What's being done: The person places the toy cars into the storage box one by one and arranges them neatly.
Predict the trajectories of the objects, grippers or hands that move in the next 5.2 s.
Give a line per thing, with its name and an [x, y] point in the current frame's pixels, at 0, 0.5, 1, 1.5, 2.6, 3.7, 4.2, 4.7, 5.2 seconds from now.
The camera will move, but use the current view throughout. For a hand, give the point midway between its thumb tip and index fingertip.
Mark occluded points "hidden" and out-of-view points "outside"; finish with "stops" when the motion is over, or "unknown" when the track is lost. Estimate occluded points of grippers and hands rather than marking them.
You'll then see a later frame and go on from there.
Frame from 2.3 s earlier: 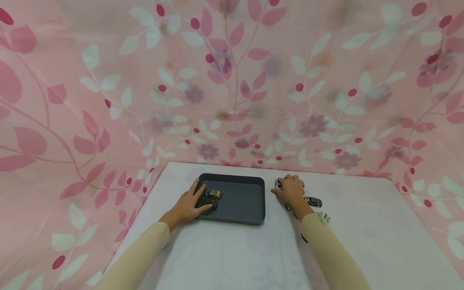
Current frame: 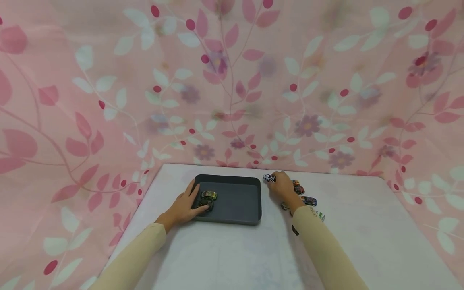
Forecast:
white and lavender toy car: [270, 178] [259, 168] [236, 175] [229, 182] [216, 188] stops
right hand: [269, 180] [258, 169] [233, 177] [225, 184] [216, 189] [214, 188] [213, 189] [214, 187] [219, 188]

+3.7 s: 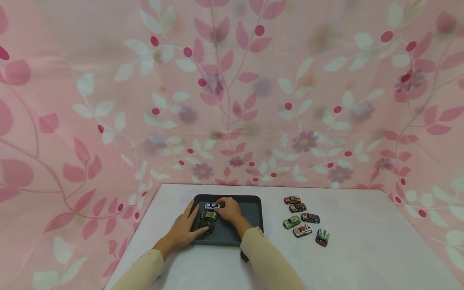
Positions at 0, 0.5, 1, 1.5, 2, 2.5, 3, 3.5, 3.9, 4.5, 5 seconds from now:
right hand: [214, 207] [213, 207] [214, 205] [219, 206] [217, 207] [219, 197] [248, 185] [278, 195] [303, 201] [314, 207] [316, 213]

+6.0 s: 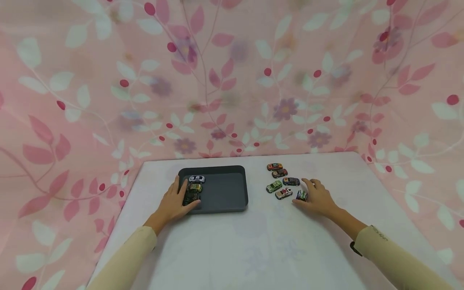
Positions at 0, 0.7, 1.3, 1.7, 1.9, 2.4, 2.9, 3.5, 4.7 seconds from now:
green and white striped toy car: [302, 195] [306, 191] [309, 195] [310, 197] [310, 198] [307, 195] [297, 182] [279, 178] [225, 186]
right hand: [298, 191] [302, 193] [307, 198] [307, 200] [308, 201] [305, 199] [294, 185] [275, 181] [221, 188]

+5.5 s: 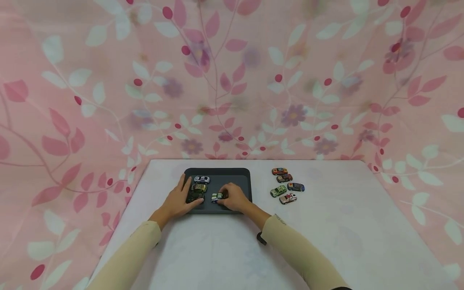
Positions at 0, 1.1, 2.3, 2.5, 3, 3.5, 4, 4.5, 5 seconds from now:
right hand: [216, 199] [214, 199] [216, 186] [228, 170] [251, 169] [274, 164] [297, 170] [297, 184] [299, 189]

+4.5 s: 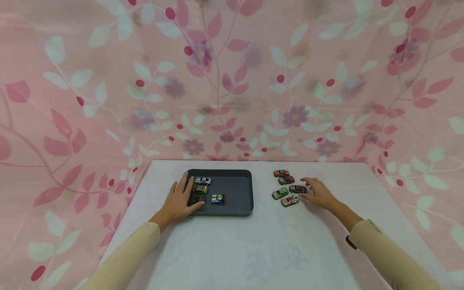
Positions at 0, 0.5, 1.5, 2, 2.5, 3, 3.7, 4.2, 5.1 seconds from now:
dark blue and orange toy car: [298, 189] [301, 191] [311, 190] [309, 188] [300, 178] [277, 174] [238, 181] [228, 184] [221, 189]
right hand: [300, 187] [301, 192] [307, 194] [310, 192] [299, 180] [276, 176] [236, 183] [227, 186] [220, 190]

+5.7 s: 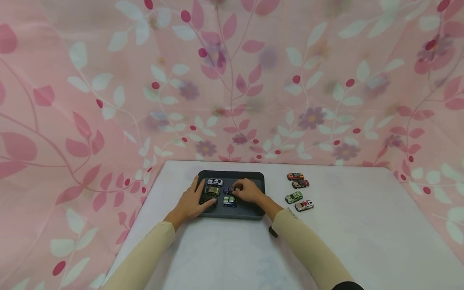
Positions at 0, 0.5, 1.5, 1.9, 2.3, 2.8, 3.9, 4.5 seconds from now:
light green toy car: [294, 197] [294, 197] [294, 197] [294, 197] [294, 197] [294, 197] [285, 198] [280, 178]
right hand: [230, 191] [230, 190] [250, 170] [268, 174] [283, 182] [289, 194] [285, 201] [279, 181]

